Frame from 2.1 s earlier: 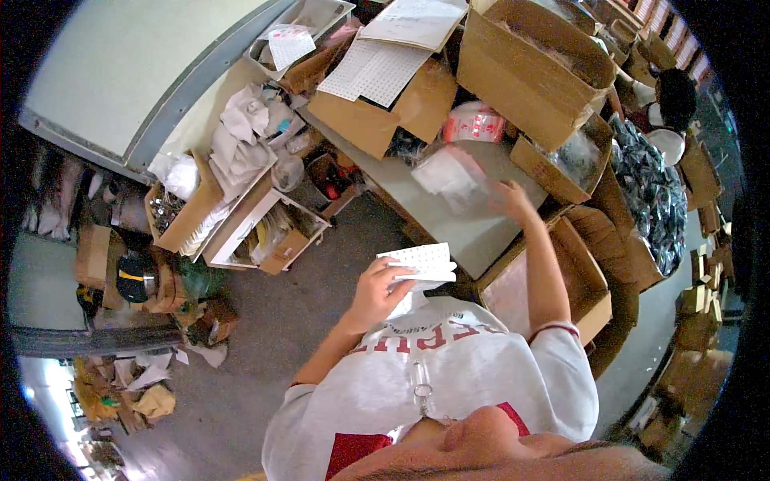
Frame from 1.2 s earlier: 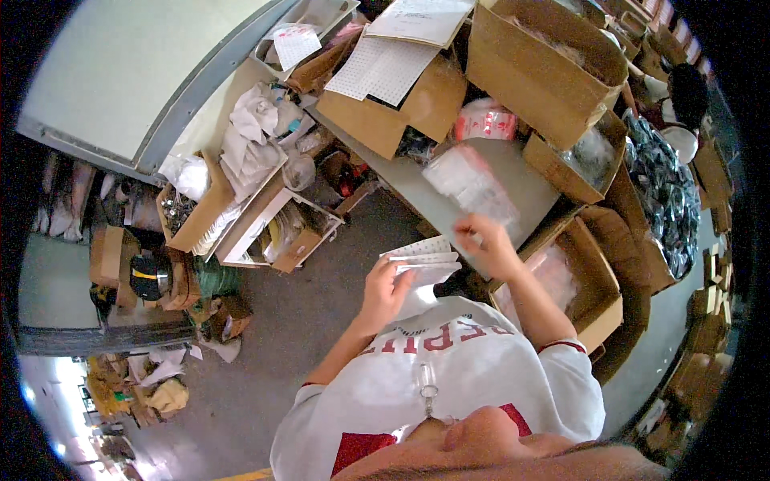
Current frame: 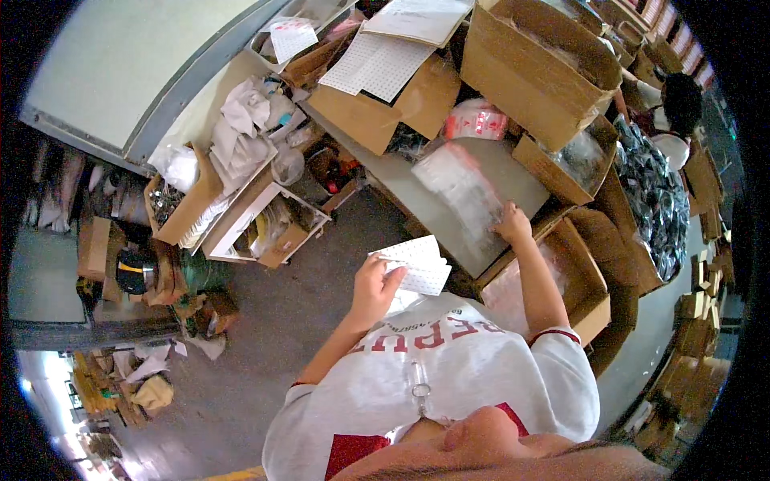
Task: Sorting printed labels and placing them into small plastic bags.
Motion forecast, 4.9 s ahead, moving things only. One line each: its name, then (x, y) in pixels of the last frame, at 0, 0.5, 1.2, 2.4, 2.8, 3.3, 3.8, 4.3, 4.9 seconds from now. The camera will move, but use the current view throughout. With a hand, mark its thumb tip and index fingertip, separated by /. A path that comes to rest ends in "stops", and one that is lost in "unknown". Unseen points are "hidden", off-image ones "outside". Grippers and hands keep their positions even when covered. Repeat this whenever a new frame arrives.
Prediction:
small clear plastic bags: (484, 234) (484, 235) (481, 234) (493, 217) (493, 217) (493, 217) (493, 217) (477, 231) (469, 236)
left hand: (404, 269)/(399, 263) (404, 271)/(400, 264) (405, 272)/(402, 263) (415, 280)/(416, 271) (416, 284)/(420, 273) (415, 282)/(416, 273) (412, 278)/(409, 271) (411, 278)/(409, 270) (415, 284)/(417, 276)
right hand: (497, 224)/(504, 208) (494, 214)/(507, 197) (495, 203)/(506, 188) (439, 265)/(435, 253) (438, 273)/(436, 261) (460, 248)/(461, 242) (475, 235)/(471, 224) (499, 212)/(505, 195) (456, 220)/(455, 211)

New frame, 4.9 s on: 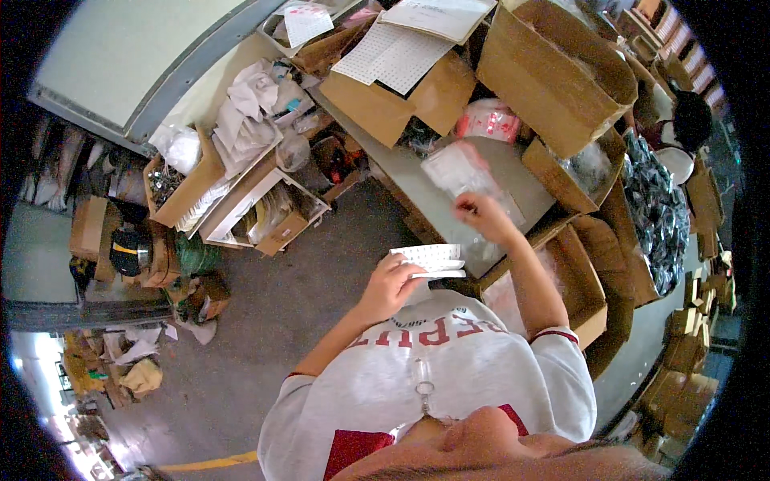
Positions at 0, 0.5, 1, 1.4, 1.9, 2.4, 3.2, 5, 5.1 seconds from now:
white printed label sheets: (428, 262) (424, 267) (426, 265) (425, 265) (424, 265) (423, 265) (423, 262) (394, 244) (393, 248)
left hand: (419, 280)/(421, 272) (420, 285)/(426, 276) (417, 280)/(417, 272) (417, 282)/(416, 273) (416, 282)/(416, 274) (415, 282)/(413, 274) (415, 278)/(414, 270) (380, 258)/(379, 250) (378, 258)/(376, 250)
right hand: (462, 219)/(461, 209) (438, 259)/(438, 255) (487, 236)/(485, 227) (505, 224)/(507, 211) (489, 206)/(494, 202) (488, 203)/(502, 194) (490, 234)/(498, 223) outside outside

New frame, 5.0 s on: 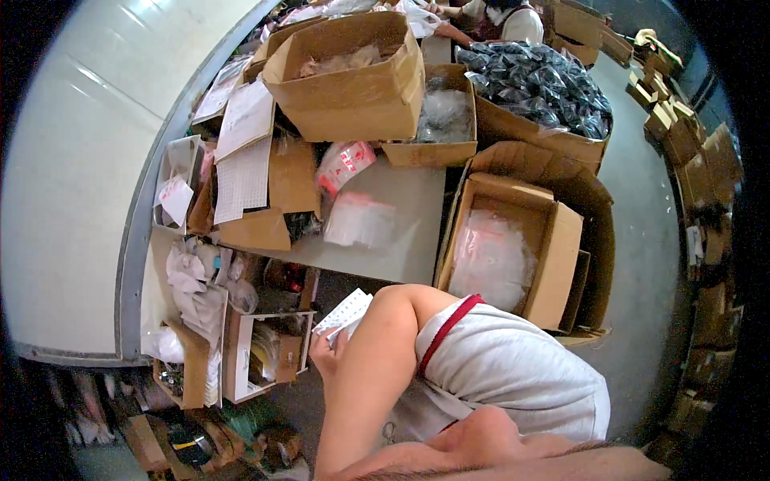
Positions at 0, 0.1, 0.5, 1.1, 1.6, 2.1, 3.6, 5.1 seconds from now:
white printed label sheets: (344, 314) (345, 318) (338, 332) (325, 305) (325, 303) (320, 308) (349, 288) (339, 285)
small clear plastic bags: hidden hidden hidden hidden (373, 249) (373, 249) (412, 228) (358, 237)
left hand: (342, 332)/(336, 327) (340, 333)/(335, 328) (330, 338)/(326, 336) (317, 305)/(313, 302) (321, 304)/(317, 304) (321, 309)/(318, 310) (343, 294)/(339, 292) (350, 294)/(345, 289)
right hand: outside outside (349, 243)/(346, 217) (349, 247)/(351, 231) (336, 299)/(331, 290) (329, 306)/(324, 303) (421, 221)/(413, 211) (348, 279)/(340, 273)

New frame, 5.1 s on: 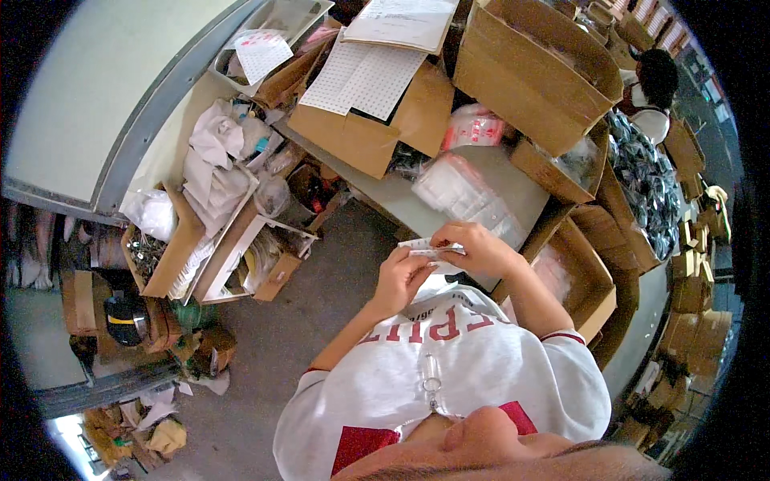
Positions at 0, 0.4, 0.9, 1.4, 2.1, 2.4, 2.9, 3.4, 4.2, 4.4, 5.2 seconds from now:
white printed label sheets: (430, 253) (429, 252) (424, 255) (423, 252) (435, 254) (437, 253) (437, 253) (432, 256) (433, 265) (438, 265) (444, 263)
left hand: (434, 267)/(431, 259) (430, 268)/(426, 261) (431, 272)/(430, 264) (430, 272)/(430, 264) (430, 271)/(426, 265) (430, 270)/(427, 263) (430, 273)/(428, 266) (435, 276)/(434, 268) (436, 285)/(440, 279) stops
right hand: (444, 253)/(440, 243) (451, 253)/(446, 242) (442, 257)/(441, 250) (444, 257)/(445, 250) (500, 229)/(499, 217) (492, 228)/(495, 213) (481, 212)/(485, 207) (440, 251)/(435, 238) (438, 255)/(436, 249) (445, 256)/(443, 250) (502, 227)/(504, 218)

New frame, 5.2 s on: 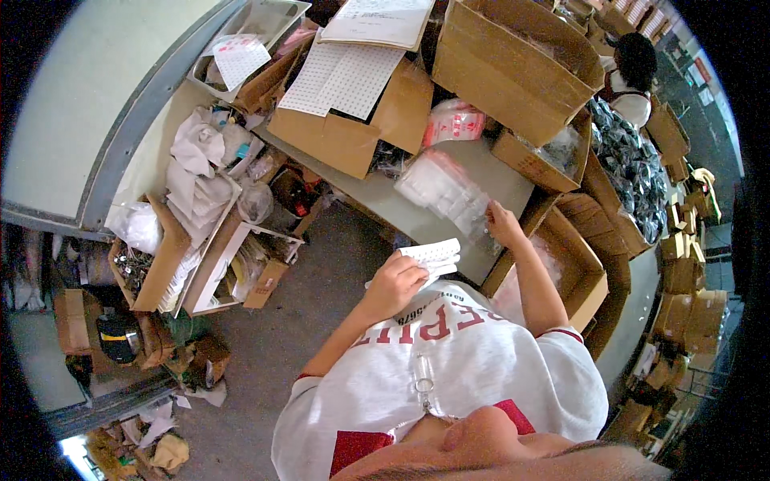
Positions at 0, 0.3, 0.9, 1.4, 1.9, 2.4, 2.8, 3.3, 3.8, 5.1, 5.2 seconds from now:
white printed label sheets: (431, 260) (427, 259) (426, 258) (430, 256) (428, 251) (409, 251) (409, 252) (415, 261) (434, 262) (427, 258) (429, 257)
small clear plastic bags: (480, 228) (479, 235) (486, 223) (485, 205) (544, 239) hidden hidden hidden hidden hidden hidden
left hand: (424, 282)/(424, 274) (423, 282)/(422, 274) (421, 280)/(420, 273) (423, 279)/(422, 271) (423, 267)/(417, 262) (416, 270)/(413, 263) (422, 273)/(420, 265) (429, 289)/(432, 281) (429, 287)/(429, 279) (422, 281)/(420, 275) (424, 279)/(421, 274)
right hand: (487, 220)/(488, 210) (470, 214)/(473, 208) (489, 213)/(502, 197) (495, 206)/(502, 204) (545, 230)/(550, 213) (426, 273)/(431, 262) (427, 264)/(429, 257) (420, 260)/(413, 251) (437, 235)/(432, 226) (467, 192)/(472, 186) (475, 186)/(488, 176)

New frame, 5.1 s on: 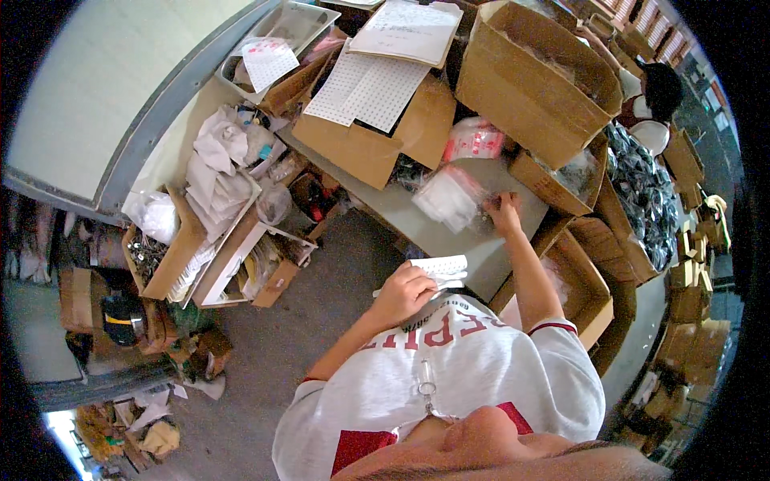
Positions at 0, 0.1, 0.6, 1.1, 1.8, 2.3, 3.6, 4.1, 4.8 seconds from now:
white printed label sheets: (439, 271) (441, 270) (417, 254) (422, 258) (411, 251) (414, 256) stops
small clear plastic bags: (482, 214) (484, 216) (553, 262) hidden hidden hidden hidden hidden hidden
left hand: (433, 293)/(431, 287) (435, 291)/(433, 286) (404, 262)/(396, 257) (410, 271)/(402, 267) (397, 253)/(387, 257) (409, 268)/(401, 258) (398, 256)/(391, 252) (402, 258)/(396, 253) (398, 263)/(393, 257)
right hand: (483, 209)/(489, 203) (491, 204)/(505, 195) (563, 248)/(569, 240) (439, 208)/(445, 182) (434, 255)/(438, 234) (435, 260)/(439, 241) (491, 222)/(493, 216) (490, 226)/(495, 209) (475, 202)/(480, 195)

